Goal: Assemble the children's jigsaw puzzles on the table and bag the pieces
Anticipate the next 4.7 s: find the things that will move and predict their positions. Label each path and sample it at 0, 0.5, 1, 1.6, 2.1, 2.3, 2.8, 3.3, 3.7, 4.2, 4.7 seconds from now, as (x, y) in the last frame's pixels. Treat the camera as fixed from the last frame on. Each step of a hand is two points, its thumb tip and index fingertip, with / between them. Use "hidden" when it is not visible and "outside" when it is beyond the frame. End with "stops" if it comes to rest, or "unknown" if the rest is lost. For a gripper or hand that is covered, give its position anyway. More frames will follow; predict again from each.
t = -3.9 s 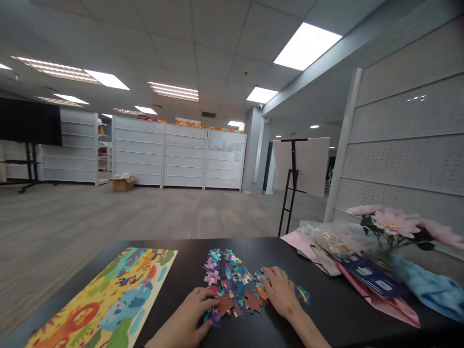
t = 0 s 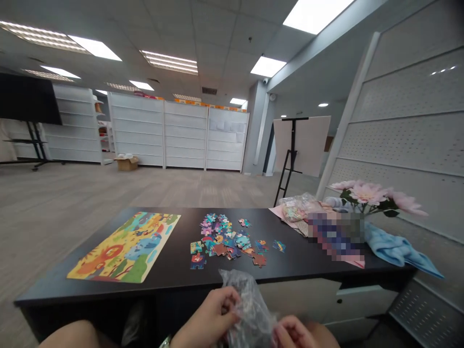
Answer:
clear plastic bag: (248, 311) (238, 317) (248, 297) (222, 305) (217, 308) (218, 305) (212, 301) (209, 299) (201, 299) (196, 296) (190, 300)
single brown puzzle piece: (259, 259) (259, 259) (250, 265) (239, 274) (218, 314) (217, 318) hidden hidden hidden hidden hidden
single yellow-backed puzzle piece: hidden hidden hidden hidden hidden (232, 250) (230, 251) (233, 253) (204, 308) hidden hidden
handful of brown and blue puzzle pieces: (220, 247) (220, 247) (220, 247) (220, 247) (220, 247) (220, 247) (220, 247) (220, 247) (220, 247) (218, 249) (221, 275)

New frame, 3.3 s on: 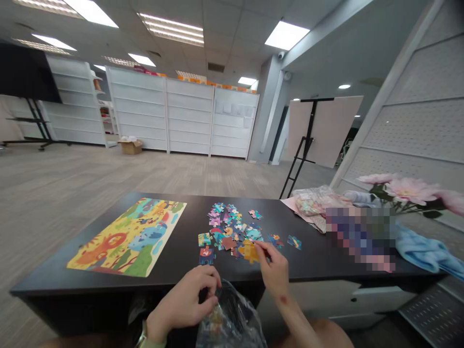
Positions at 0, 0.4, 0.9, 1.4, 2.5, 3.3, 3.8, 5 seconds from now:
clear plastic bag: (229, 321) (220, 321) (214, 320) (209, 325) (206, 318) outside outside (236, 331)
single yellow-backed puzzle piece: (249, 251) (219, 317) hidden hidden hidden hidden hidden hidden
handful of brown and blue puzzle pieces: (228, 242) (228, 242) (228, 242) (232, 270) hidden (231, 341) outside hidden
handful of turquoise puzzle pieces: (254, 234) (254, 234) (254, 234) (254, 234) (254, 234) (254, 234) (254, 234) (254, 253)
left hand: (215, 299)/(208, 303) (218, 293)/(204, 302) (219, 288)/(209, 304) (220, 292)/(205, 305) (219, 289)/(206, 310) outside outside/(225, 346) (205, 326)/(222, 314)
right hand: (256, 248)/(250, 246) (238, 280)/(236, 278) (229, 272)/(225, 246) (235, 295)/(223, 253) unknown

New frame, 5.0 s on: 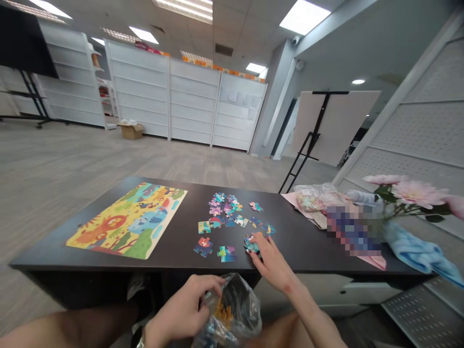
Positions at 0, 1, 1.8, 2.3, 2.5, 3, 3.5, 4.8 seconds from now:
clear plastic bag: (232, 314) (228, 312) (221, 322) (219, 318) (215, 323) (203, 320) (209, 321) (214, 319)
handful of turquoise puzzle pieces: (252, 244) (263, 271) hidden hidden hidden hidden hidden hidden
red, green and blue puzzle pieces: (215, 250) (215, 250) (215, 250) (208, 263) (219, 254) (231, 286) hidden hidden
handful of dark blue puzzle pieces: (265, 228) (265, 228) (265, 228) (265, 228) (265, 228) (265, 228) (265, 228) (255, 252)
left hand: (203, 308)/(220, 298) (205, 310)/(222, 302) (200, 310)/(213, 306) (198, 323)/(212, 316) (195, 317)/(209, 311) (193, 308)/(203, 301) (197, 305)/(201, 301) (197, 312)/(207, 307)
right hand: (252, 253)/(245, 240) (267, 272)/(254, 261) (230, 274)/(220, 261) (214, 267)/(197, 260) (227, 258)/(213, 253) (237, 282)/(231, 277) (260, 247)/(259, 235) (250, 262)/(248, 239)

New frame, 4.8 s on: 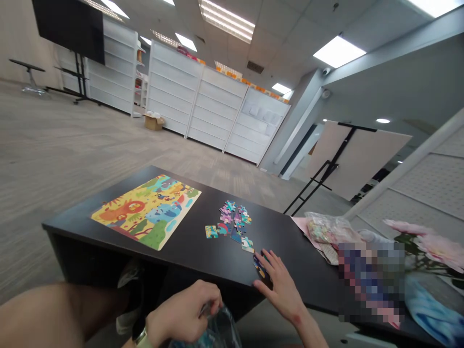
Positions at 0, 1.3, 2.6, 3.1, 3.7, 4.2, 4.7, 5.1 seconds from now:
clear plastic bag: (216, 333) (204, 337) (208, 332) (209, 330) (207, 333) (218, 323) (206, 333) (208, 331)
handful of dark blue puzzle pieces: (262, 273) (227, 332) hidden hidden hidden hidden hidden hidden
handful of blue and white puzzle pieces: (243, 241) (243, 241) (231, 269) (244, 314) hidden hidden hidden hidden
yellow-green and teal puzzle pieces: (217, 231) (217, 231) (217, 231) (217, 231) (217, 231) (207, 250) (245, 285) (211, 331)
left hand: (199, 321)/(211, 319) (202, 324)/(209, 320) (197, 323)/(209, 319) (198, 312)/(207, 306) (205, 319)/(204, 308) (198, 328)/(204, 315) (199, 318)/(205, 305) (211, 315)/(209, 298)
right hand: (256, 282)/(256, 256) (218, 332)/(215, 330) (229, 282)/(221, 263) (240, 309)/(240, 289) (238, 288)/(234, 278) (205, 271)/(202, 252) (251, 291)/(244, 284) (236, 345)/(231, 331)

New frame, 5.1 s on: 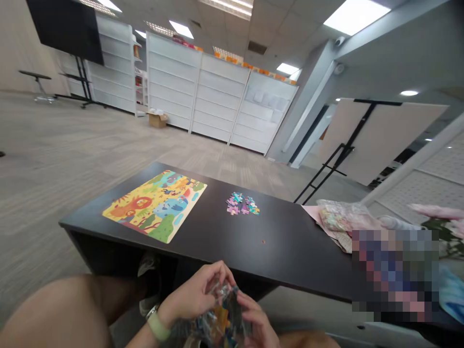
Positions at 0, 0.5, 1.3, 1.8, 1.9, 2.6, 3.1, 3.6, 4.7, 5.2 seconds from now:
clear plastic bag: (219, 319) (222, 292) (235, 311) (246, 315) (245, 313) (242, 312) (235, 324) (240, 318) (227, 307) (221, 301)
small stack of teal puzzle pieces: (252, 207) (245, 205) (257, 245) (252, 267) (249, 267) (264, 251) hidden hidden hidden hidden
handful of pink and purple puzzle pieces: (236, 204) (235, 204) (242, 242) (237, 246) (237, 246) (237, 246) (237, 246) (237, 246) (245, 250) (234, 226)
left hand: (221, 304)/(218, 288) (230, 308)/(221, 294) (214, 310)/(218, 301) (232, 314)/(228, 304) (229, 314)/(227, 303) (231, 309)/(225, 298) (225, 314)/(224, 300) (217, 312)/(225, 311) (218, 312)/(221, 307) (219, 308)/(220, 308)
right hand: (247, 332)/(241, 319) (234, 199)/(237, 192) (258, 269)/(256, 245) (261, 281)/(254, 262) (262, 280)/(249, 263) (276, 257)/(263, 247) unknown

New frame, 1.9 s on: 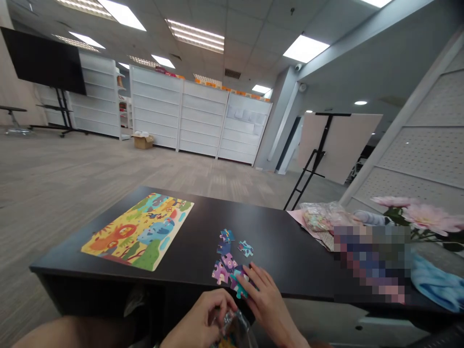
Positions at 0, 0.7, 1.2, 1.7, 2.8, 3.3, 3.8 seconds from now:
clear plastic bag: (235, 333) (232, 333) (225, 347) (231, 341) (218, 331) (212, 326) (210, 326)
small stack of teal puzzle pieces: (239, 283) (252, 264) hidden hidden hidden hidden hidden
handful of pink and purple puzzle pieces: (225, 263) (225, 263) (225, 263) (225, 263) (233, 266) (220, 242) (225, 277)
left hand: (219, 338)/(216, 326) (221, 333)/(214, 321) (215, 339)/(212, 323) (209, 339)/(215, 336) (210, 340)/(211, 333) (211, 334)/(211, 334) (201, 332)/(206, 328)
right hand: (252, 295)/(238, 279) (262, 268)/(249, 260) unknown

